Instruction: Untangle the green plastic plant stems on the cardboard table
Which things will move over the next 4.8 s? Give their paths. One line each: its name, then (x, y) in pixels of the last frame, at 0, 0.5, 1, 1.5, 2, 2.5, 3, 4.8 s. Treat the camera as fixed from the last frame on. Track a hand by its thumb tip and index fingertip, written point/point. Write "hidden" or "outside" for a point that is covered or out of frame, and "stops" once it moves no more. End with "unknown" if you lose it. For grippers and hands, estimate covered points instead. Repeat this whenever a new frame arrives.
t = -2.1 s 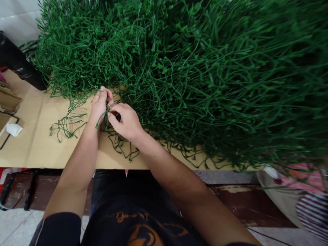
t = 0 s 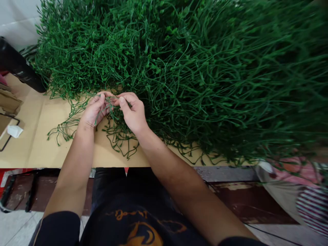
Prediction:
bunch of green plastic plant stems: (86, 113) (84, 114) (84, 113) (86, 113) (76, 113) (87, 114) (89, 114) (83, 118)
left hand: (105, 89)/(110, 97) (98, 94)/(99, 98) (100, 89)/(98, 96) (103, 86)/(102, 98) (86, 88)/(88, 94) (109, 86)/(111, 100) (113, 87)/(114, 100) unknown
right hand: (119, 97)/(115, 105) (107, 112)/(107, 123) (116, 102)/(119, 105) (109, 110)/(109, 116) (99, 119)/(105, 127) (104, 112)/(112, 105) (104, 110)/(113, 115) (91, 110)/(92, 110)

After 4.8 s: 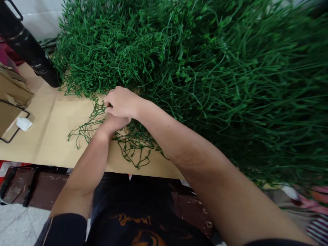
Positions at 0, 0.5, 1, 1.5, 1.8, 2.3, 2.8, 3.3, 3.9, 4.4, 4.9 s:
bunch of green plastic plant stems: (97, 118) (119, 66) (109, 88) (110, 91) (108, 92) (110, 92) (113, 92) (110, 94) (105, 95) (110, 96) (109, 97)
right hand: (107, 109)/(108, 110) (133, 64)/(138, 84) (118, 79)/(130, 99) (120, 92)/(123, 105) (132, 87)/(129, 82) (126, 92)/(125, 97) (116, 99)/(115, 103) (114, 103)/(124, 112) (124, 95)/(132, 107) (120, 103)/(114, 96) (114, 104)/(117, 114)

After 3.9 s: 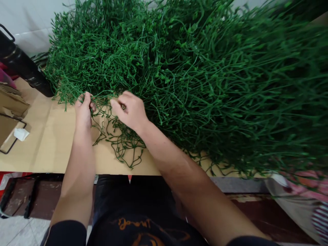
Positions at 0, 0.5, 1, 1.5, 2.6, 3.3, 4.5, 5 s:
bunch of green plastic plant stems: (94, 102) (99, 103) (98, 103) (79, 103) (100, 106) (101, 106) (98, 108) (100, 105)
left hand: (86, 87)/(88, 97) (100, 91)/(101, 99) (99, 91)/(101, 100) (75, 94)/(80, 100) (101, 90)/(105, 101) (103, 93)/(104, 103) (96, 87)/(101, 100) (95, 88)/(104, 96)
right hand: (110, 101)/(120, 111) (108, 108)/(103, 102) (103, 110)/(108, 118) (88, 136)/(101, 142) (113, 102)/(112, 104) (107, 107)/(107, 115) (112, 106)/(116, 101) (108, 106)/(109, 107)

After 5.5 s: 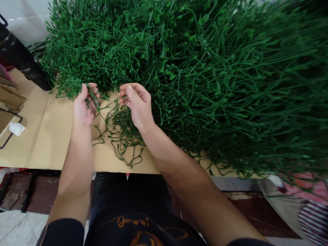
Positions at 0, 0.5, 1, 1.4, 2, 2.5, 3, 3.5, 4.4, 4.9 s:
bunch of green plastic plant stems: (93, 100) (101, 102) (103, 101) (104, 101) (105, 101) (105, 102) (104, 102) (103, 100) (104, 99) (106, 99)
left hand: (81, 79)/(94, 86) (103, 86)/(106, 93) (118, 99)/(111, 96) (117, 102)/(114, 95) (118, 100)/(113, 98) (114, 96)/(110, 98) (112, 97)/(110, 98) (109, 91)/(104, 101) (111, 87)/(106, 100) (115, 90)/(109, 102)
right hand: (128, 83)/(121, 89) (138, 76)/(131, 91) (115, 95)/(118, 104) (112, 98)/(111, 100) (118, 90)/(122, 101) (117, 89)/(120, 102) (106, 101)/(116, 106) (116, 88)/(122, 102) (115, 95)/(119, 95) (116, 95)/(112, 96)

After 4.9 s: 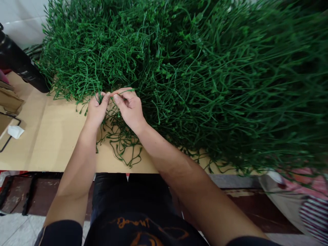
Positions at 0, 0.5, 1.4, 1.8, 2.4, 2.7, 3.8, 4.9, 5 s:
bunch of green plastic plant stems: (104, 100) (105, 100) (102, 106) (103, 109) (111, 107) (106, 106) (101, 107) (102, 111) (102, 111)
left hand: (112, 91)/(106, 103) (111, 90)/(105, 104) (103, 86)/(101, 103) (94, 80)/(99, 101) (119, 94)/(119, 109) (106, 89)/(116, 94) (93, 82)/(113, 87) (99, 80)/(104, 100) (102, 80)/(106, 100)
right hand: (113, 96)/(110, 97) (120, 89)/(114, 100) (117, 86)/(122, 99) (112, 90)/(118, 102) (122, 80)/(128, 97) (125, 84)/(129, 89) (132, 103)/(132, 104) (110, 118)/(117, 127) (111, 119)/(119, 127)

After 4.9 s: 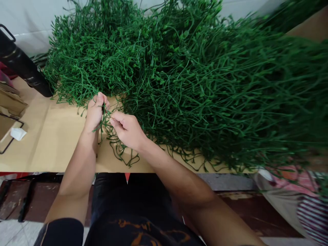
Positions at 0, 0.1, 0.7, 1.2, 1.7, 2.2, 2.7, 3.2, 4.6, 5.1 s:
bunch of green plastic plant stems: (104, 113) (103, 113) (99, 108) (101, 108) (104, 107) (103, 109) (100, 107) (102, 107) (108, 105) (102, 105)
left hand: (100, 85)/(105, 103) (104, 85)/(107, 103) (97, 88)/(101, 98) (101, 89)/(105, 100) (114, 100)/(112, 103) (106, 90)/(105, 101) (100, 93)/(103, 99) (96, 83)/(109, 107) (109, 93)/(106, 100) (103, 86)/(98, 97)
right hand: (110, 120)/(117, 127) (112, 120)/(118, 128) (122, 111)/(121, 122) (127, 108)/(126, 99) (112, 113)/(111, 111) (108, 120)/(115, 126) (101, 149)/(103, 153) (130, 115)/(131, 105) (114, 104)/(119, 112) (108, 115)/(118, 123)

